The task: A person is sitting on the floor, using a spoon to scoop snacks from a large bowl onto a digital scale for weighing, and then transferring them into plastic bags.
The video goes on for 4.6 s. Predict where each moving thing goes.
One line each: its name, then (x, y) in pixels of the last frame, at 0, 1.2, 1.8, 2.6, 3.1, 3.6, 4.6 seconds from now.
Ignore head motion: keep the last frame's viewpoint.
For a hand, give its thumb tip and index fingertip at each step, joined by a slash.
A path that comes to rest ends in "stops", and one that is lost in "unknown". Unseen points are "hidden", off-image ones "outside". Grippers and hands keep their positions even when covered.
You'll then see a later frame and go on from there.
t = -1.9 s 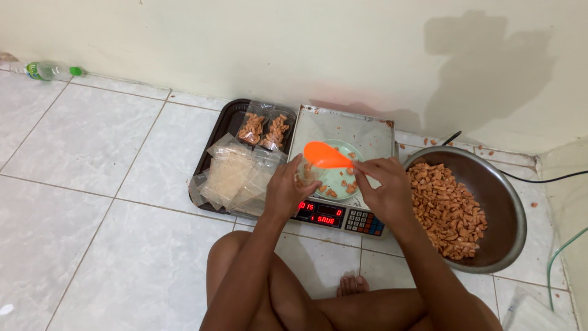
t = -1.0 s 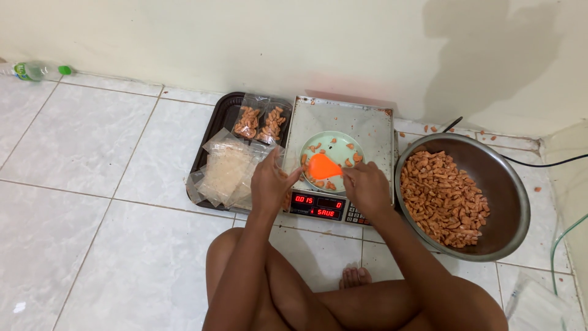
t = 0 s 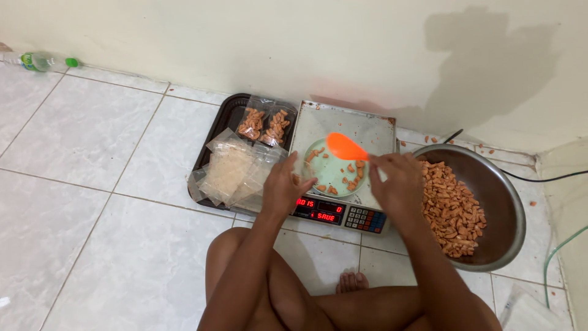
orange plastic spoon: (347, 148) (341, 158) (349, 163) (338, 152) (351, 144) (321, 169) (322, 152)
clear plastic bag with snacks: (302, 170) (305, 171) (294, 167) (305, 171) (291, 166) (290, 167) (300, 168)
left hand: (318, 184)/(296, 154) (316, 187)/(295, 158) (310, 178)/(285, 152) (314, 184)/(296, 155) (306, 176)/(279, 152) (303, 179)/(279, 154) (314, 179)/(290, 151)
right hand: (374, 161)/(369, 157) (368, 169)/(364, 162) (367, 174)/(363, 170) (367, 168)/(363, 157) (368, 164)/(363, 154) (348, 180)/(338, 171) (356, 173)/(345, 156)

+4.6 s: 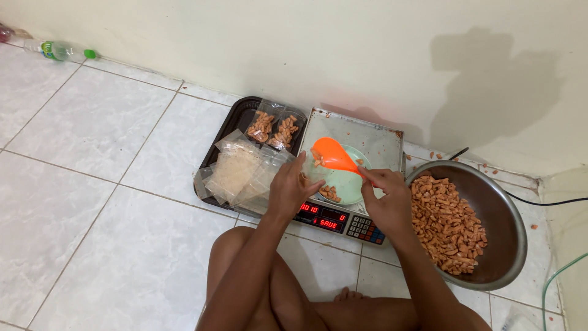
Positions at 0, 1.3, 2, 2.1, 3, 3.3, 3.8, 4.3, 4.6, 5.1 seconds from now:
orange plastic spoon: (336, 156) (344, 179) (340, 158) (350, 154) (348, 165) (339, 160) (376, 156) (364, 174) (341, 170) (371, 182)
right hand: (368, 180)/(359, 162) (368, 192)/(362, 185) (369, 180)/(359, 166) (375, 177)/(369, 162) (372, 184)/(369, 176) (369, 182)/(363, 167) (395, 179)/(390, 166) (385, 189)/(379, 179) (365, 184)/(356, 177) (391, 190)/(387, 185)

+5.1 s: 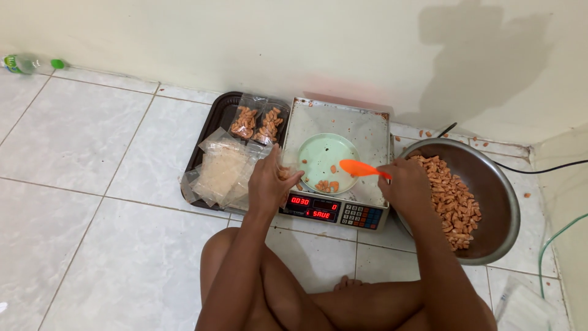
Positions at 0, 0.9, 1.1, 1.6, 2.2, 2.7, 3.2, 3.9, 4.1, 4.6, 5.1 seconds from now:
orange plastic spoon: (360, 169) (340, 157) (332, 157) (343, 163) (339, 163) (321, 153) (335, 167) (335, 150) (319, 158) (323, 159) (324, 164)
clear plastic bag with snacks: (288, 166) (302, 175) (303, 174) (293, 167) (297, 170) (300, 169) (291, 166) (299, 170) (301, 172) (291, 167) (289, 167)
left hand: (304, 175)/(276, 148) (315, 186)/(294, 154) (316, 188)/(296, 155) (309, 176)/(282, 147) (311, 180)/(287, 148) (313, 179)/(290, 147) (308, 175)/(278, 145) (312, 183)/(290, 151) (314, 184)/(293, 152) (308, 176)/(279, 146) (304, 177)/(278, 147)
right hand: (381, 175)/(376, 170) (372, 168)/(368, 157) (362, 168)/(359, 154) (366, 171)/(361, 167) (366, 170)/(363, 164) (349, 166)/(346, 153) (359, 174)/(354, 168) (366, 164)/(363, 154) (350, 169)/(344, 156) (349, 173)/(339, 163) (350, 172)/(346, 167)

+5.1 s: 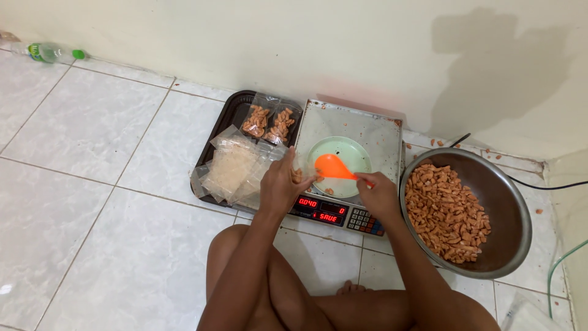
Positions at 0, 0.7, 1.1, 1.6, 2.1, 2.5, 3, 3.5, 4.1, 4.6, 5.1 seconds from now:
orange plastic spoon: (335, 168) (337, 152) (339, 168) (336, 176) (333, 156) (377, 166) (337, 182) (341, 162) (382, 149) (356, 181) (378, 178)
clear plastic bag with snacks: (301, 169) (309, 170) (302, 167) (301, 169) (309, 172) (303, 171) (301, 178) (299, 177) (274, 150) (255, 165) (229, 103)
left hand: (315, 180)/(291, 148) (321, 180)/(298, 147) (317, 179)/(292, 146) (317, 178)/(290, 144) (321, 184)/(299, 148) (318, 182)/(295, 147) (310, 192)/(296, 158) (310, 190)/(293, 155) (288, 149)/(252, 125) (262, 150)/(233, 141) (236, 93)/(212, 81)
right hand: (360, 178)/(357, 172) (365, 172)/(356, 158) (362, 182)/(356, 173) (363, 185)/(360, 179) (364, 173)/(355, 159) (399, 174)/(392, 170) (365, 186)/(354, 182) (372, 175)/(366, 166) (411, 171)/(408, 160) (380, 197)/(377, 188) (403, 201)/(401, 191)

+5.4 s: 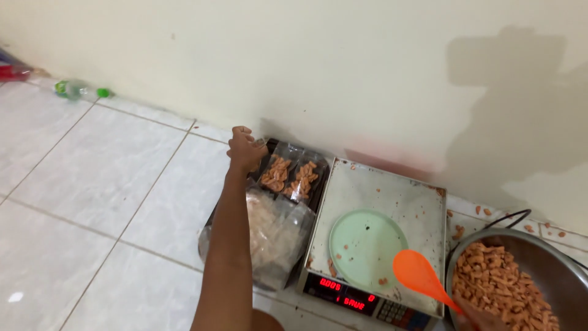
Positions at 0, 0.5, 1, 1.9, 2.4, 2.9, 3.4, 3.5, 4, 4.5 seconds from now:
orange plastic spoon: (424, 278) (420, 273) (435, 276) outside outside outside (549, 314) (528, 312) (527, 325) outside
clear plastic bag with snacks: (258, 152) (262, 155) (259, 166) stops
empty clear plastic bag: hidden hidden (264, 239) outside outside outside (322, 266) (320, 268) (316, 272) (319, 280)
left hand: (264, 149)/(248, 131) (259, 140)/(248, 127) (259, 256)/(236, 221) outside outside outside (348, 269)/(325, 243) (343, 270)/(320, 240) (337, 280)/(314, 240) (342, 288)/(317, 249)
right hand: (460, 317)/(457, 300) (464, 304)/(460, 287) (466, 314)/(467, 296) outside outside outside outside outside outside outside

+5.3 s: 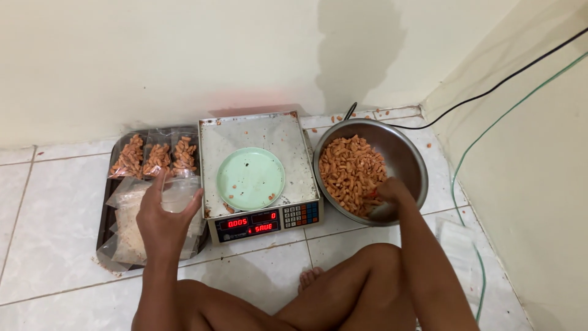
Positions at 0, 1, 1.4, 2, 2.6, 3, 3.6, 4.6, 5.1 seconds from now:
orange plastic spoon: (375, 192) (366, 165) (272, 171) (267, 171) (380, 172) (353, 174) (359, 168) (377, 168) (361, 172)
empty clear plastic bag: (179, 193) (181, 195) (196, 193) (197, 194) (198, 196) (198, 193) (205, 193) (201, 196) (200, 195)
left hand: (203, 192)/(162, 169) (208, 193)/(167, 171) (215, 193)/(180, 173) (215, 195)/(179, 174) (221, 199)/(186, 176) (219, 197)/(185, 172) (223, 197)/(192, 174) (222, 199)/(189, 174) (218, 200)/(186, 176)
right hand: (378, 192)/(384, 196) (375, 178)/(374, 182) (294, 181)/(292, 175) (291, 179)/(287, 175) (395, 185)/(396, 184) (367, 184)/(368, 191) (377, 184)/(374, 180) (386, 187)/(389, 183) (373, 184)/(373, 191)

